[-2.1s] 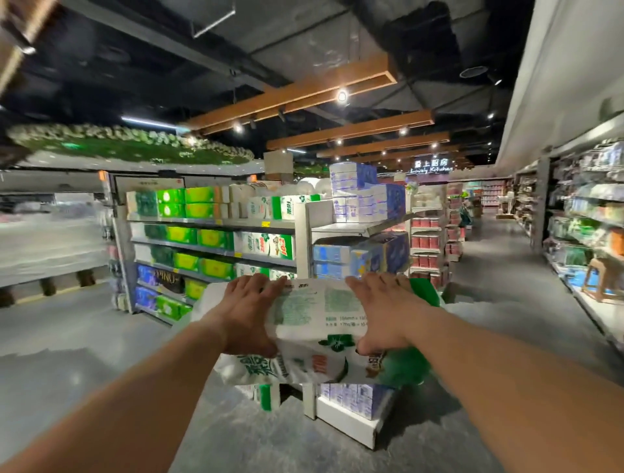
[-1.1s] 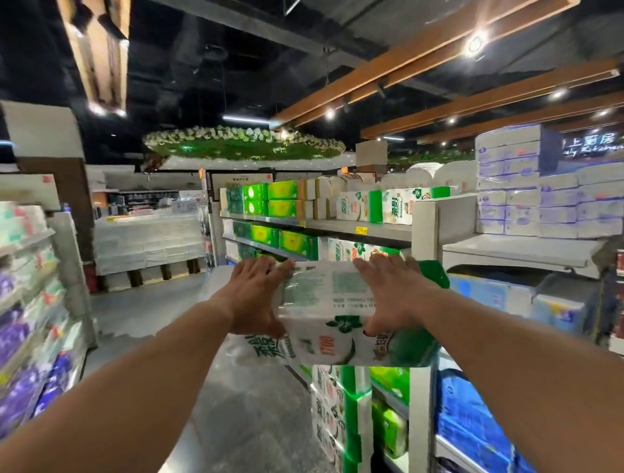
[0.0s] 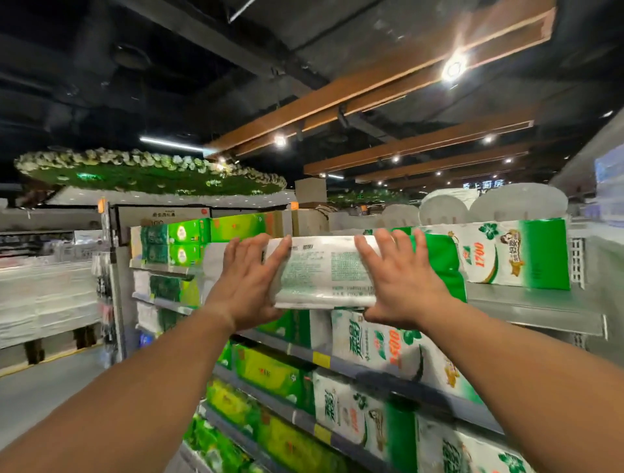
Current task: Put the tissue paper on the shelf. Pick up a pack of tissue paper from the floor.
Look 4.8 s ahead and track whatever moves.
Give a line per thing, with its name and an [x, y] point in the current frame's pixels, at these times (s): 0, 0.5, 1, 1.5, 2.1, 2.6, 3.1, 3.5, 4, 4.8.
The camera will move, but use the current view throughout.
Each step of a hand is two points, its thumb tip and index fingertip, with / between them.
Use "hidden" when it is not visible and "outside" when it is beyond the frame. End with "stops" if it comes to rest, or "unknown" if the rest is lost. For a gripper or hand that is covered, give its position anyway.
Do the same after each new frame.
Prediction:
white and green tissue pack: [330, 273] [304, 245] [317, 246] [329, 246] [333, 247] [331, 246] [321, 245] [313, 249] hidden hidden
left hand: [288, 315]/[288, 238] [293, 265]/[289, 219] [307, 256]/[310, 222] [324, 254]/[329, 226] [327, 253]/[333, 233] [331, 252]/[336, 233] [338, 258]/[345, 226] [367, 286]/[380, 247] [451, 371]/[501, 317] unknown
right hand: [358, 310]/[359, 231] [328, 268]/[330, 217] [337, 257]/[338, 221] [351, 254]/[355, 227] [353, 250]/[361, 227] [361, 251]/[368, 225] [349, 262]/[360, 232] [374, 290]/[395, 257] [468, 396]/[550, 367] unknown

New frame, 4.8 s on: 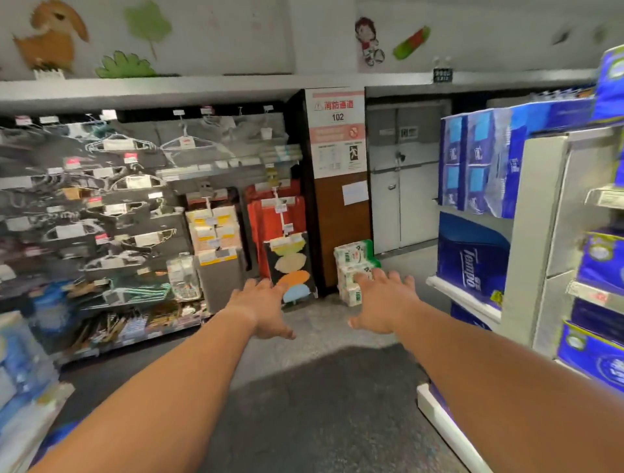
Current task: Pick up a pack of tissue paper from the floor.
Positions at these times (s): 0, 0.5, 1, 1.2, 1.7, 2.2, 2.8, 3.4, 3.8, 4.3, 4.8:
white and green tissue pack: [353, 254] [353, 254] [353, 254] [353, 254] [353, 254] [353, 254] [353, 254] [353, 254] [353, 254] [352, 251] [338, 230]
left hand: [297, 334]/[286, 282] [332, 266]/[322, 238] [330, 248]/[323, 232] [336, 243]/[330, 230] [347, 227]/[340, 220] [349, 222]/[345, 218] [355, 224]/[348, 221] [352, 237]/[343, 232] [353, 251]/[345, 243] [349, 248]/[344, 241] [339, 227]/[331, 219]
right hand: [348, 321]/[358, 273] [365, 266]/[372, 240] [350, 248]/[360, 232] [349, 242]/[358, 230] [357, 229]/[362, 220] [359, 220]/[363, 214] [364, 221]/[366, 218] [358, 232]/[356, 226] [360, 247]/[353, 241] [359, 245]/[351, 239] [346, 224]/[336, 218]

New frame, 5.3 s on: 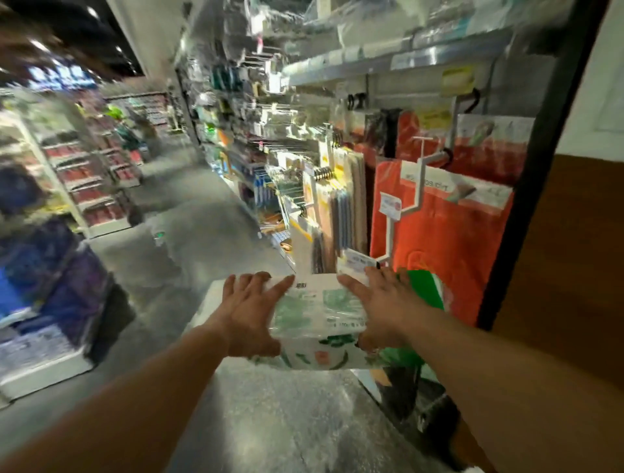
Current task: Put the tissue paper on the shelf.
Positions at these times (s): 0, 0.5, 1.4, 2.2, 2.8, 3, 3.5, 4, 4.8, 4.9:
white and green tissue pack: [320, 320] outside outside outside outside outside outside outside outside outside
left hand: [288, 345]/[292, 268] outside outside outside outside outside outside outside outside outside
right hand: [355, 339]/[339, 268] [69, 318]/[34, 239] outside outside outside outside outside outside outside outside

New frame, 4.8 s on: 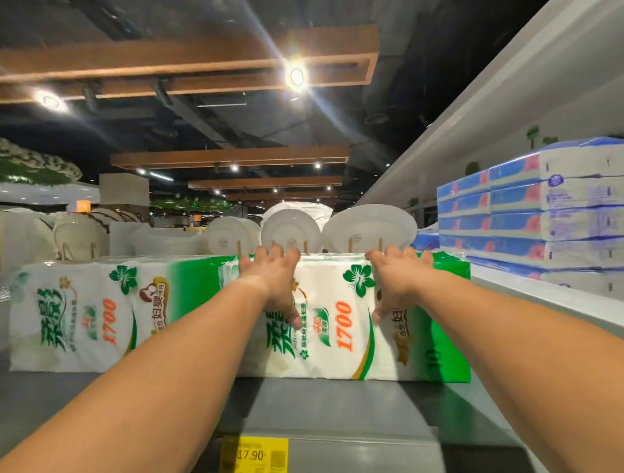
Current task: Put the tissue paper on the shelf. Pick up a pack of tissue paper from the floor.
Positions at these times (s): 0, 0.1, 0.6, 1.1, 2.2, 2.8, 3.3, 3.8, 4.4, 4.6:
white and green tissue pack: [343, 317] [343, 317] [345, 317] [301, 359] hidden hidden hidden hidden hidden hidden
left hand: [301, 326]/[295, 259] [302, 325]/[293, 259] [291, 324]/[286, 255] outside/[366, 368] unknown
right hand: [369, 319]/[370, 255] [367, 319]/[369, 256] [367, 308]/[363, 252] outside/[470, 432] unknown

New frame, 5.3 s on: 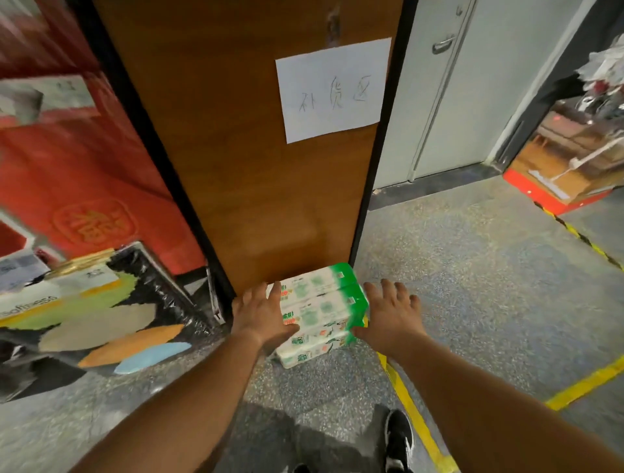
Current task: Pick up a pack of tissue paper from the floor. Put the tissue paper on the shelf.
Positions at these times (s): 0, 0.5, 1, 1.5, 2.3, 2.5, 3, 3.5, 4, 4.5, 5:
white and green tissue pack: [317, 315] [317, 315] [317, 315] [321, 324] [294, 291] [269, 266] [154, 209] hidden hidden hidden hidden
left hand: [301, 323]/[276, 277] [314, 291]/[292, 264] [321, 332]/[299, 298] [315, 338]/[301, 306] [278, 309]/[272, 270] [259, 288]/[243, 243] [125, 255]/[25, 134] unknown
right hand: [350, 323]/[368, 278] [340, 292]/[341, 259] [334, 323]/[328, 288] [345, 336]/[335, 303] [318, 295]/[302, 263] [301, 267]/[282, 233] [227, 179]/[142, 94] unknown

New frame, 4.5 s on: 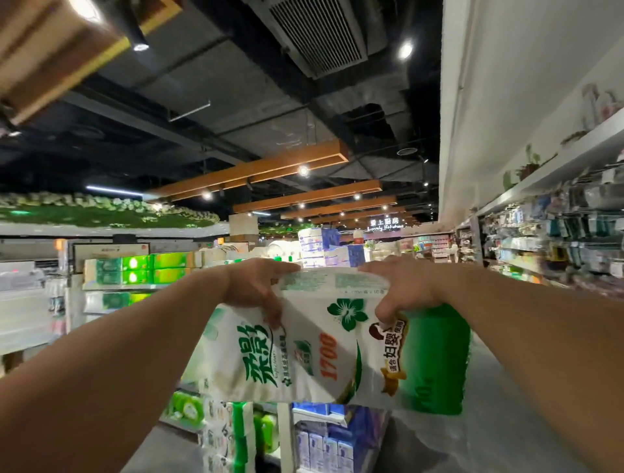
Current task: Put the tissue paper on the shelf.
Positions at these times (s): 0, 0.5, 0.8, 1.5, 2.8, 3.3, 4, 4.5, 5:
white and green tissue pack: [330, 341] [272, 313] [246, 307] [225, 296] [202, 260] [210, 249] [229, 248] [235, 249] [239, 250]
left hand: [276, 328]/[297, 269] [234, 306]/[248, 268] [215, 298]/[228, 270] [205, 293]/[209, 273] [190, 265]/[193, 249] [201, 255]/[200, 242] [219, 251]/[220, 240] [223, 246]/[227, 240] [229, 245]/[230, 238]
right hand: [381, 324]/[357, 281] [301, 299]/[287, 276] [270, 297]/[260, 284] [239, 288]/[231, 271] [206, 264]/[207, 250] [212, 256]/[210, 243] [231, 250]/[231, 238] [237, 244]/[238, 240] [238, 243]/[241, 239]

